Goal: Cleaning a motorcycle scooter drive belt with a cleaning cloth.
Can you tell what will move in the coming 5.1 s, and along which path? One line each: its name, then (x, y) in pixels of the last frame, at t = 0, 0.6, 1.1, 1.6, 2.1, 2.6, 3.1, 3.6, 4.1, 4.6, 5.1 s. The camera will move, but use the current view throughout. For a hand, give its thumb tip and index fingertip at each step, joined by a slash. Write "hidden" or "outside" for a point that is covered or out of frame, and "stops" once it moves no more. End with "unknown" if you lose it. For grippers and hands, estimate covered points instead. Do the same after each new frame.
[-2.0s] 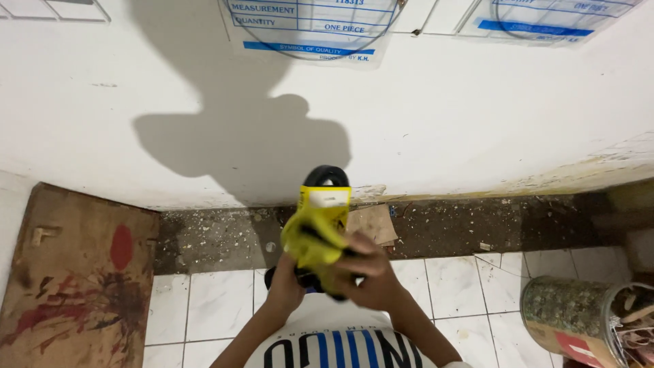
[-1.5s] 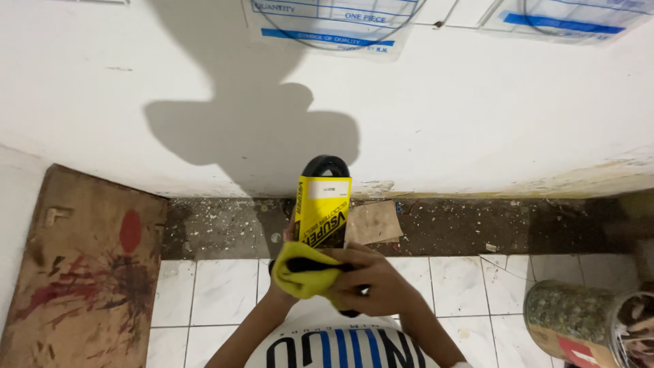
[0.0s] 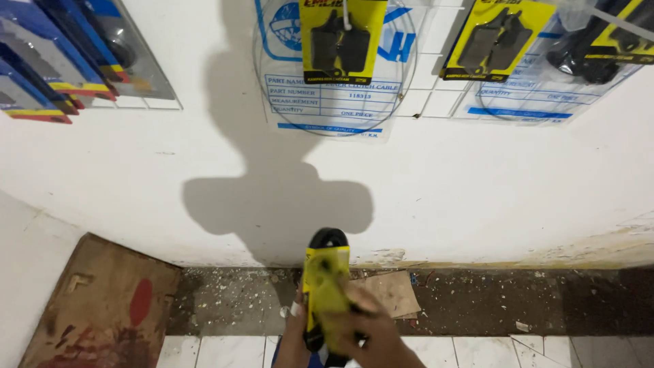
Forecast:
black drive belt in yellow sleeve: (324, 287) (324, 286) (339, 275) (344, 274) (345, 269) (338, 255) (339, 254) (331, 245) (329, 243) (328, 248) (328, 250)
yellow cleaning cloth: (330, 303) (348, 277) (368, 268) (369, 270) (372, 274) (353, 290) (357, 291) (351, 281) (327, 285) (332, 301) (353, 293)
left hand: (302, 307)/(316, 287) (309, 306)/(316, 280) (322, 295)/(327, 269) (329, 291)/(336, 266) (332, 293)/(333, 265) (322, 285)/(329, 267) (322, 281)/(330, 267) (308, 270)/(329, 263) (310, 268)/(331, 260) (311, 274)/(332, 273) (309, 274)/(325, 262)
right hand: (330, 333)/(326, 323) (343, 313)/(339, 289) (365, 296)/(363, 271) (365, 301)/(360, 277) (371, 307)/(365, 281) (359, 329)/(348, 310) (350, 317)/(356, 279) (351, 305)/(346, 278) (330, 302)/(326, 290) (337, 312)/(336, 313) (351, 302)/(350, 289)

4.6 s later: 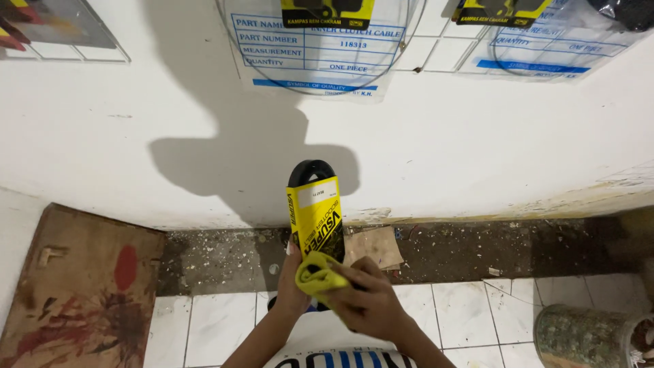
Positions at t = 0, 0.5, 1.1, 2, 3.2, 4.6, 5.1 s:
black drive belt in yellow sleeve: (317, 222) (316, 223) (324, 233) (335, 255) (319, 244) (329, 263) (330, 265)
yellow cleaning cloth: (324, 281) (346, 271) (365, 252) (377, 241) (332, 287) (359, 241) (367, 238)
left hand: (300, 250)/(322, 247) (297, 250)/(314, 235) (299, 255)/(320, 244) (309, 273)/(322, 258) (293, 266)/(311, 255) (312, 283)/(316, 263) (314, 283)/(318, 264)
right hand: (330, 292)/(329, 293) (344, 280)/(343, 268) (356, 261)/(360, 249) (372, 258)/(373, 244) (341, 296)/(339, 294) (361, 253)/(363, 242) (365, 252)/(369, 234)

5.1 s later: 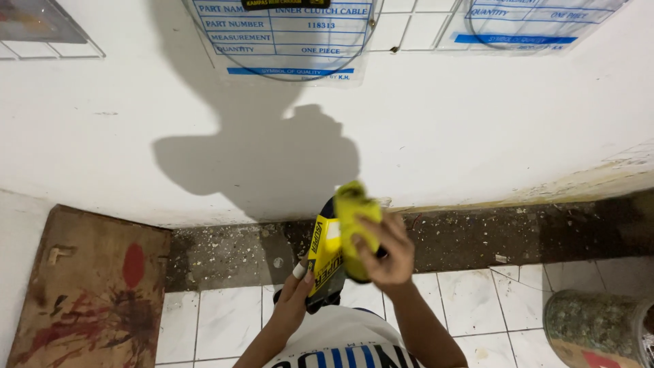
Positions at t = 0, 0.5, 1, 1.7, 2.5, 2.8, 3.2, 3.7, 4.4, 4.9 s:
black drive belt in yellow sleeve: (326, 256) (327, 262) (328, 257) (327, 254) (327, 255) (317, 241) (324, 249) (303, 241) (297, 233) (283, 229)
yellow cleaning cloth: (358, 227) (353, 235) (340, 246) (371, 218) (363, 229) (326, 261) (367, 224) (354, 226) (331, 230) (310, 268)
left hand: (309, 274)/(314, 255) (315, 277)/(320, 256) (314, 275)/(316, 260) (303, 276)/(312, 259) (309, 278)/(314, 255) (302, 266)/(315, 250) (304, 270)/(320, 251) (289, 270)/(308, 245) (292, 252)/(291, 218) (276, 233)/(275, 215)
right hand: (356, 241)/(359, 222) (355, 247)/(355, 230) (346, 257)/(345, 244) (365, 231)/(371, 209) (359, 240)/(362, 225) (331, 273)/(327, 259) (367, 229)/(370, 208) (355, 231)/(358, 208) (327, 245)/(329, 217) (318, 280)/(310, 261)

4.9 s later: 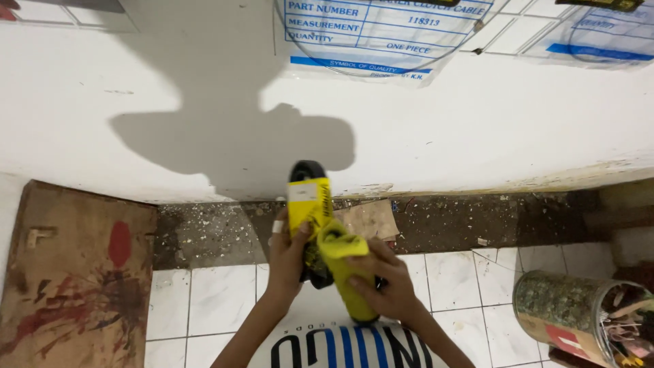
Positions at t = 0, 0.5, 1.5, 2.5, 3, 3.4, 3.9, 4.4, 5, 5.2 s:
black drive belt in yellow sleeve: (312, 222) (315, 220) (324, 228) (326, 231) (327, 236) (324, 237) (314, 233) (318, 232) (323, 235) (321, 236)
yellow cleaning cloth: (346, 265) (353, 271) (357, 262) (345, 302) (428, 341) (419, 350) (326, 341) (340, 258) (359, 233) (349, 237)
left hand: (307, 227)/(300, 206) (309, 223)/(300, 208) (317, 229)/(310, 215) (317, 241)/(312, 215) (315, 235)/(310, 214) (312, 238)/(305, 216) (310, 255)/(290, 216) (311, 260)/(297, 226) (319, 277)/(301, 233) (319, 276)/(301, 232)
right hand: (354, 277)/(349, 259) (359, 283)/(351, 271) (358, 275)/(354, 254) (392, 305)/(392, 307) outside outside/(410, 353) (343, 324)/(329, 317) (345, 266)/(331, 241) (358, 243)/(358, 226) (344, 254)/(345, 230)

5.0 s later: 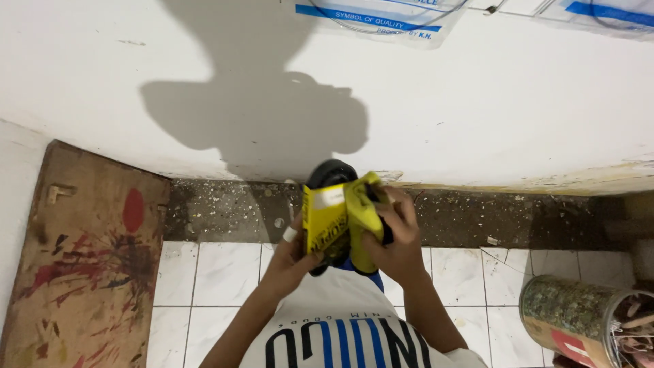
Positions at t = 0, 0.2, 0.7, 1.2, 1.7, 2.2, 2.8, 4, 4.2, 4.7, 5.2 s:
black drive belt in yellow sleeve: (328, 218) (326, 219) (320, 216) (330, 226) (330, 227) (333, 228) (317, 219) (320, 228) (321, 231) (321, 229) (324, 224)
yellow cleaning cloth: (365, 217) (354, 219) (361, 215) (367, 222) (360, 225) (381, 207) (364, 250) (380, 234) (380, 231) (381, 233) (375, 233)
left hand: (320, 260)/(306, 213) (321, 258)/(306, 212) (302, 245)/(297, 209) (313, 245)/(318, 221) (320, 249)/(321, 216) (330, 267)/(330, 215) (331, 251)/(303, 190) (321, 239)/(323, 206) (320, 237)/(327, 210) (319, 234)/(328, 211) (333, 254)/(313, 196)
right hand: (363, 227)/(364, 209) (347, 237)/(350, 212) (354, 230)/(356, 208) (355, 237)/(365, 207) (356, 238)/(361, 213) (377, 231)/(382, 204) (367, 265)/(367, 256) (377, 237)/(370, 223) (375, 230)/(368, 218) (378, 238)/(373, 230) (372, 241)/(372, 223)

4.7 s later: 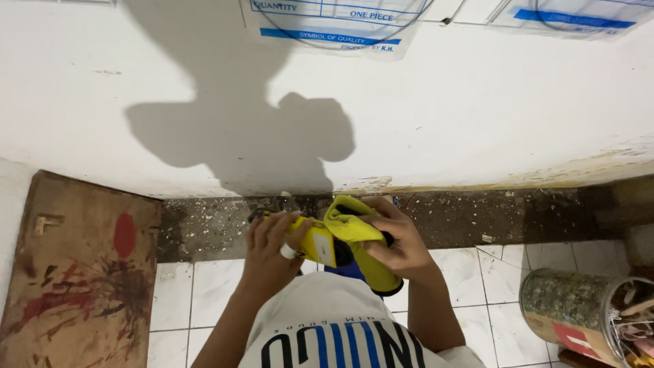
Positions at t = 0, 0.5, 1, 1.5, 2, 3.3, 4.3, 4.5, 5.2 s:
black drive belt in yellow sleeve: (307, 238) (309, 233) (305, 230) (314, 238) (311, 238) (319, 230) (320, 232) (316, 214) (323, 228)
yellow cleaning cloth: (362, 237) (357, 237) (355, 241) (365, 231) (355, 224) (339, 237) (342, 219) (307, 285) (324, 256)
left hand: (306, 243)/(311, 220) (320, 262)/(296, 206) (319, 259)/(291, 200) (304, 254)/(311, 213) (302, 253)/(308, 213) (301, 238)/(321, 244) (297, 228)/(323, 233) (284, 212)/(314, 219) (297, 232)/(320, 240)
right hand: (359, 242)/(353, 234) (354, 246)/(353, 228) (353, 253)/(351, 233) (359, 228)/(352, 216) (354, 229)/(344, 216) (333, 256)/(331, 234) (332, 239)/(331, 219) (322, 293)/(310, 280) (327, 268)/(315, 251)

